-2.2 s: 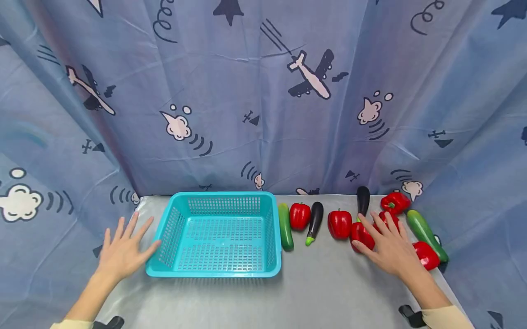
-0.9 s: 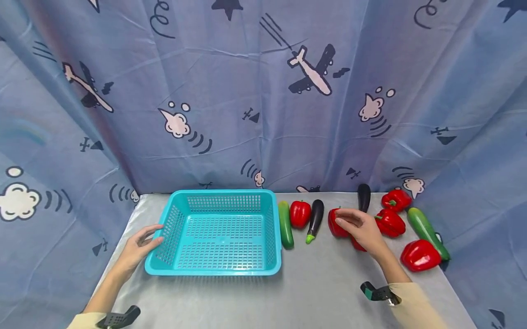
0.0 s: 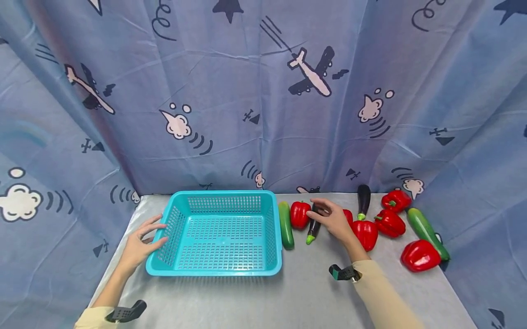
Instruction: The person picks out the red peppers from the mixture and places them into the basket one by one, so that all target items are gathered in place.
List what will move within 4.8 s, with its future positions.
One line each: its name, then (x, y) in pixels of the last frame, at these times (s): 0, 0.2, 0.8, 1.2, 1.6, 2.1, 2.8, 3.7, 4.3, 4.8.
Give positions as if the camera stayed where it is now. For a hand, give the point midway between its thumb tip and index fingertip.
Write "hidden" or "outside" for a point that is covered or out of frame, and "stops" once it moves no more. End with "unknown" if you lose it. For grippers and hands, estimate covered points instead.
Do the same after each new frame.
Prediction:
red bell pepper: (300, 215) (300, 215) (300, 215) (300, 215) (300, 214) (299, 215) (303, 210) (299, 203) (275, 196) (252, 201)
right hand: (319, 207) (315, 206) (310, 208) (306, 209) (305, 211) (304, 213) (310, 209) (311, 200) (287, 193) (263, 197)

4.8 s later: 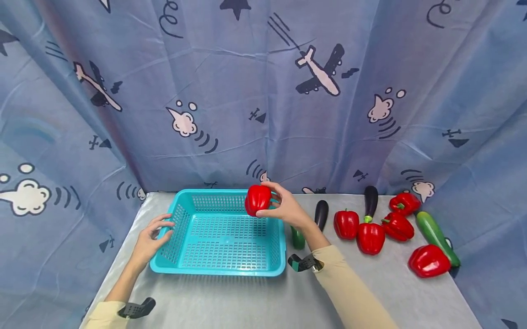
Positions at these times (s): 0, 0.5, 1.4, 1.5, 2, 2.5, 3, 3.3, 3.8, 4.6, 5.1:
red bell pepper: (258, 201) (236, 205) (216, 217) (215, 216) (215, 218) (215, 218) (210, 224) stops
right hand: (268, 197) (246, 202) (227, 213) (226, 212) (225, 214) (226, 215) (226, 216) (225, 216) (222, 218) (223, 214) (229, 207)

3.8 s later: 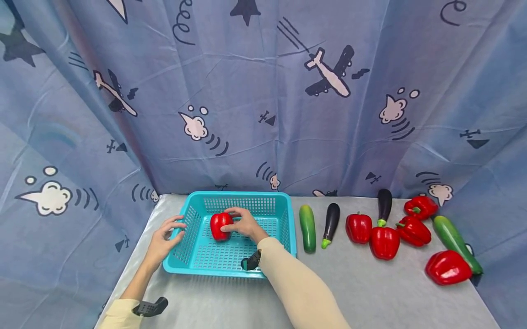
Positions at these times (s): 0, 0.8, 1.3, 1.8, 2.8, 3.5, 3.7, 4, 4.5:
right hand: (232, 220) (233, 216) (239, 209) (254, 201) (336, 210) (372, 224) (377, 222) (378, 221) (372, 217)

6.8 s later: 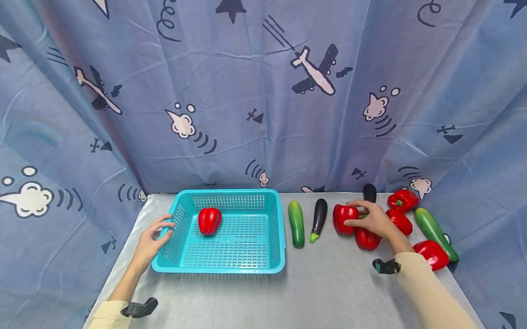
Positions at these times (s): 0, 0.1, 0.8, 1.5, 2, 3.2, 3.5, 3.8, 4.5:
red bell pepper: (346, 218) (346, 217) (343, 205) (335, 208) (330, 212) (318, 212) (319, 219) (312, 218) (280, 214)
right hand: (355, 213) (355, 211) (354, 200) (346, 202) (343, 205) (332, 203) (332, 208) (327, 209) (290, 209)

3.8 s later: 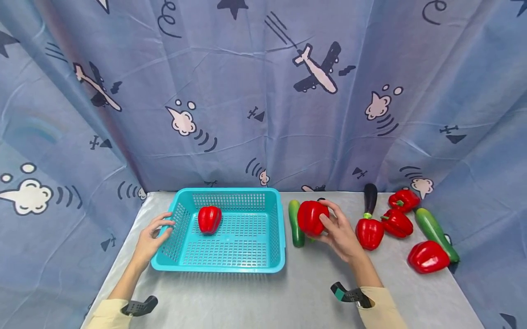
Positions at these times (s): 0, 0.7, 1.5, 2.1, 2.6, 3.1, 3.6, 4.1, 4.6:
red bell pepper: (313, 218) (280, 213) (259, 213) (244, 212) (236, 211) (232, 217) stops
right hand: (328, 208) (291, 208) (268, 207) (254, 204) (246, 203) (241, 210) stops

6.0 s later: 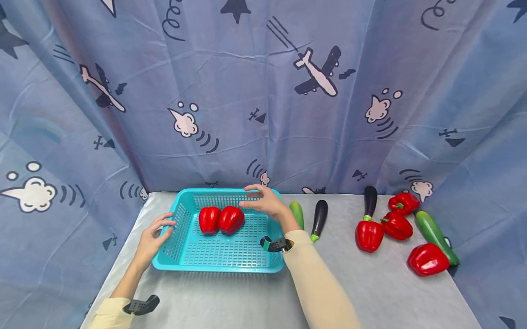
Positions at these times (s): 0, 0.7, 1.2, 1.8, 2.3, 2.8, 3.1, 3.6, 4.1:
right hand: (252, 197) (291, 195) (323, 200) (364, 214) (390, 217) (386, 222) (381, 225) (376, 229) (374, 226)

